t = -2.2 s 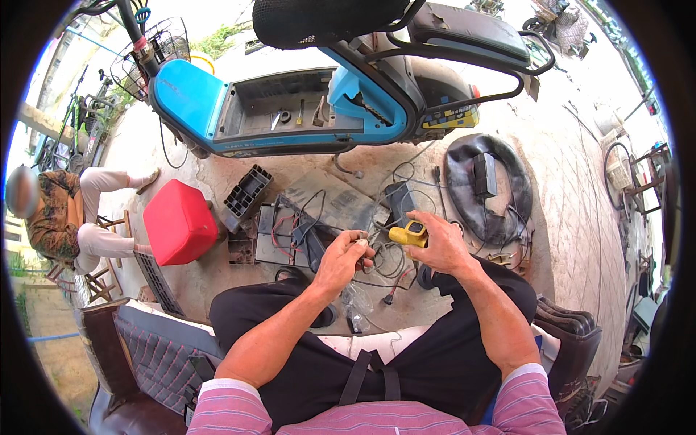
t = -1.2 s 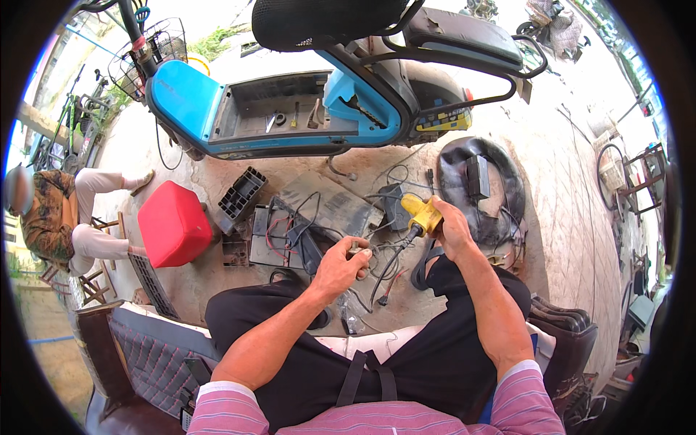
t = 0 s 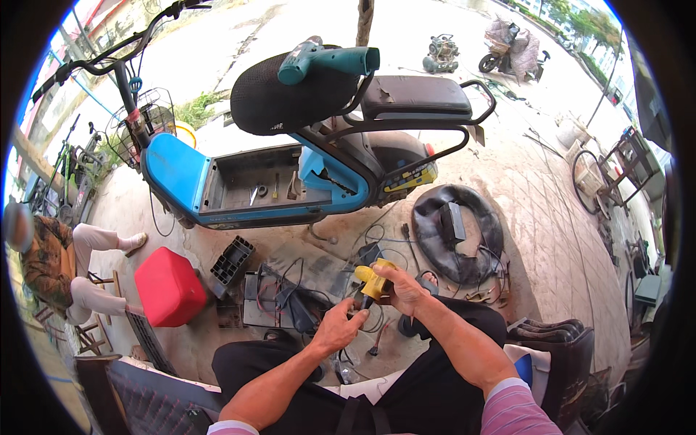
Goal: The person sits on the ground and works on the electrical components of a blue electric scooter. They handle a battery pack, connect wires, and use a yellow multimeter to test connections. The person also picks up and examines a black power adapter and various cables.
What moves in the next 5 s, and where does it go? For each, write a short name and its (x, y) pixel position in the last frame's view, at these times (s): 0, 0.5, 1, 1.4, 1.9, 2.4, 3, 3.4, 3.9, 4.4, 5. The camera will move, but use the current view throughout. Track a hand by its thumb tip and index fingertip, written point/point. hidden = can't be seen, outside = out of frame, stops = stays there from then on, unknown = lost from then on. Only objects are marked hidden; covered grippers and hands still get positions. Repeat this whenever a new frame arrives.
yellow socket adapter with short cord: (374, 281) (372, 277) (373, 275) (378, 272) (377, 270) (379, 271) (382, 268) (384, 265) (381, 269) (404, 250) (405, 253)
left hand: (366, 312)/(361, 310) (368, 310)/(361, 307) (370, 309)/(363, 296) (372, 309)/(364, 309) (370, 303)/(367, 309) (370, 296)/(373, 306) (375, 294)/(377, 305) (374, 293)/(377, 304) (374, 294)/(378, 305) (347, 278)/(357, 284) (340, 277)/(352, 284)
right hand: (376, 268)/(371, 266) (376, 269)/(365, 264) (382, 260)/(365, 263) (394, 253)/(373, 258) (393, 251)/(373, 255) (395, 252)/(373, 256) (398, 251)/(376, 253) (401, 247)/(380, 250) (396, 251)/(374, 253) (420, 237)/(393, 240) (423, 239)/(391, 250)

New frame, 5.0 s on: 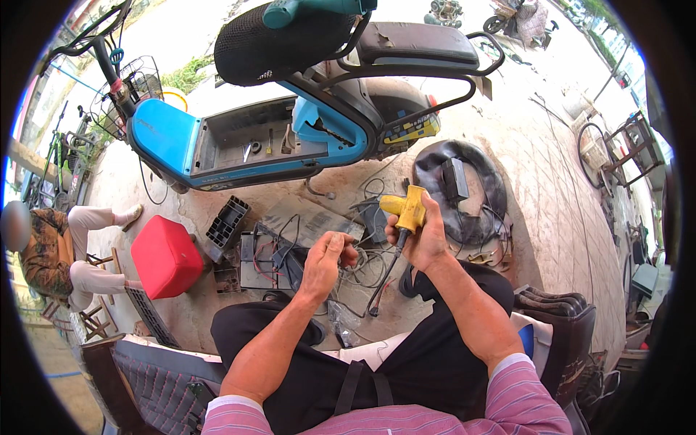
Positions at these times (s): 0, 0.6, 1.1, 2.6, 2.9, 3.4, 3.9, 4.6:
yellow socket adapter with short cord: (408, 208) (405, 219) (406, 246) (396, 272) stops
black charger brick with green LED: (296, 266) hidden hidden (285, 277) (278, 271) stops
black charger cable with plug: hidden hidden hidden (371, 212) (428, 167) (419, 170) (476, 147) (502, 145)
small thin screwdriver: (355, 243) (330, 260) hidden hidden hidden hidden hidden hidden
left hand: (337, 234)/(351, 241) (311, 231)/(326, 236) (315, 242)/(329, 248) (282, 283)/(280, 282) (277, 278)/(276, 279) (280, 282)/(283, 287) stops
right hand: (427, 193)/(393, 204) (405, 209)/(397, 213) (402, 244)/(425, 230) (380, 221)/(374, 224) (436, 178)/(427, 182) (430, 184)/(421, 188) (480, 165)/(468, 161) (506, 166)/(494, 159)

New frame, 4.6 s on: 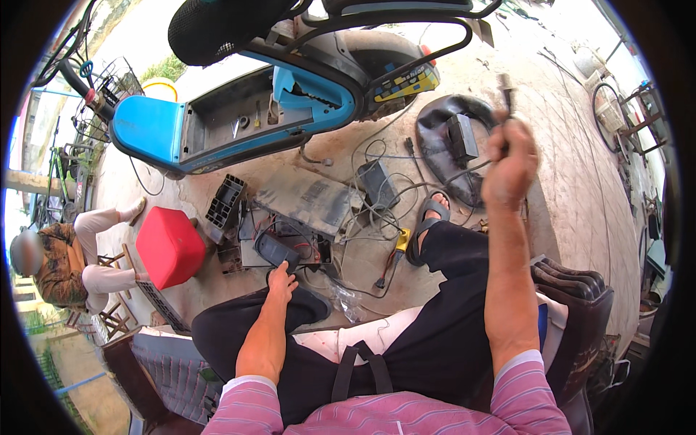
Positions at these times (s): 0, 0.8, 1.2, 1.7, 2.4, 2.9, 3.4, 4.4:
black charger cable with plug: (506, 96) (485, 119) (489, 122) (456, 139) (343, 265) (363, 278) (351, 277) (342, 210)
dusty grey battery pack: (308, 200) (308, 200) (308, 200) (308, 200) (308, 200) (308, 200) (308, 200) (321, 205)
small thin screwdriver: hidden (271, 234) (266, 249) (337, 288) hidden hidden hidden hidden
dark metal pliers: (248, 223) (248, 223) (248, 223) (248, 223) (248, 223) (242, 218) (205, 180) hidden
left hand: (285, 261)/(284, 267) (264, 244)/(270, 248) (263, 265)/(270, 266) (341, 311)/(342, 303) (279, 230)/(277, 230) (245, 228)/(238, 224) (209, 192)/(209, 193) (310, 243)/(313, 244)
right hand: (513, 122)/(497, 113) (492, 125)/(493, 125) (491, 132)/(492, 128) (448, 152)/(467, 132) (341, 276)/(331, 266) (365, 308)/(368, 294) (355, 292)/(354, 273) (332, 214)/(334, 231)

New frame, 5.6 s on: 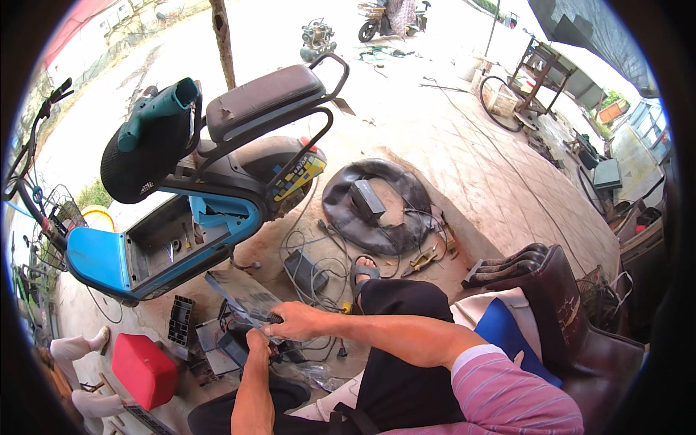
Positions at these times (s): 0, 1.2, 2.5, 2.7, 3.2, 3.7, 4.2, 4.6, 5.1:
black charger cable with plug: (272, 319) (289, 306) (299, 326) stops
dusty grey battery pack: (245, 296) (257, 291) (273, 288) (269, 291) (267, 287) (265, 288) stops
left hand: (263, 322)/(270, 323) (285, 310)/(280, 308) (286, 326)/(285, 323) (284, 326)/(281, 322) (280, 322)/(276, 319) (280, 323)/(276, 317) (281, 323)/(278, 320) stops
right hand: (268, 329)/(276, 323) (286, 317)/(294, 313) (301, 335)/(313, 336) (295, 337)/(307, 333) (292, 336)/(304, 330) stops

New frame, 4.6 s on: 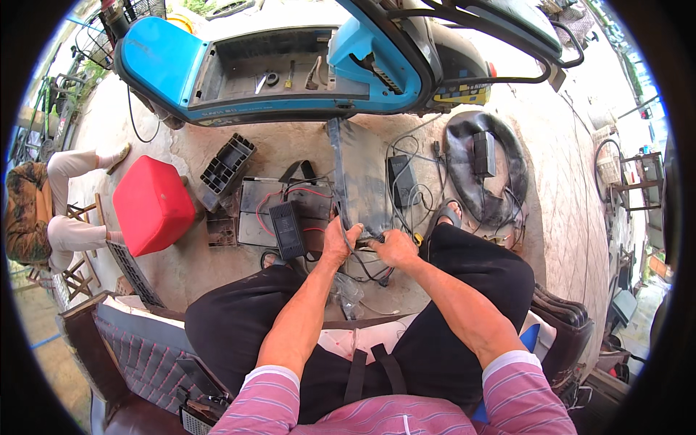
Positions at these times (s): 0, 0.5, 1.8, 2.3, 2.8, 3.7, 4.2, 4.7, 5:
black charger cable with plug: (374, 236) (371, 235) (369, 238) (359, 237) (359, 238) (356, 240) (359, 238) (354, 237) (354, 240)
dusty grey battery pack: (360, 177) (356, 176) (346, 182) (353, 180) stops
left hand: (359, 223)/(355, 217) (357, 219)/(351, 221) (349, 219)/(344, 214) (349, 218)/(348, 213) (347, 215)/(345, 211) (351, 214)/(350, 210) (355, 216)/(357, 211) (351, 213)/(352, 208) (350, 215)/(349, 210)
right hand: (369, 243)/(381, 241) (368, 241)/(379, 240) (371, 245)/(374, 236) (369, 242)/(365, 238) stops

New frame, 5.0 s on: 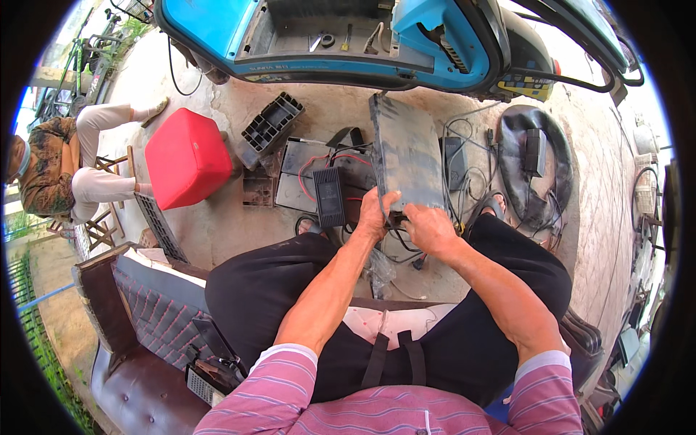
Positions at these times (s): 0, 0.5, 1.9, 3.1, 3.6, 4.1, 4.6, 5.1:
black charger brick with green LED: (329, 197) (328, 186) (346, 194) (366, 188) (361, 190) (341, 194) (343, 200) (342, 204)
black charger cable with plug: (398, 219) (406, 206) stops
left hand: (398, 192)/(397, 187) (358, 198)/(345, 184) (317, 182)/(356, 179) (333, 173)/(376, 172) (331, 181)/(368, 183) (325, 187)/(339, 187) (334, 195)/(328, 192) (326, 194)/(317, 195)
right hand: (406, 225)/(412, 216) (412, 211)/(415, 201) (410, 215)/(415, 205) stops

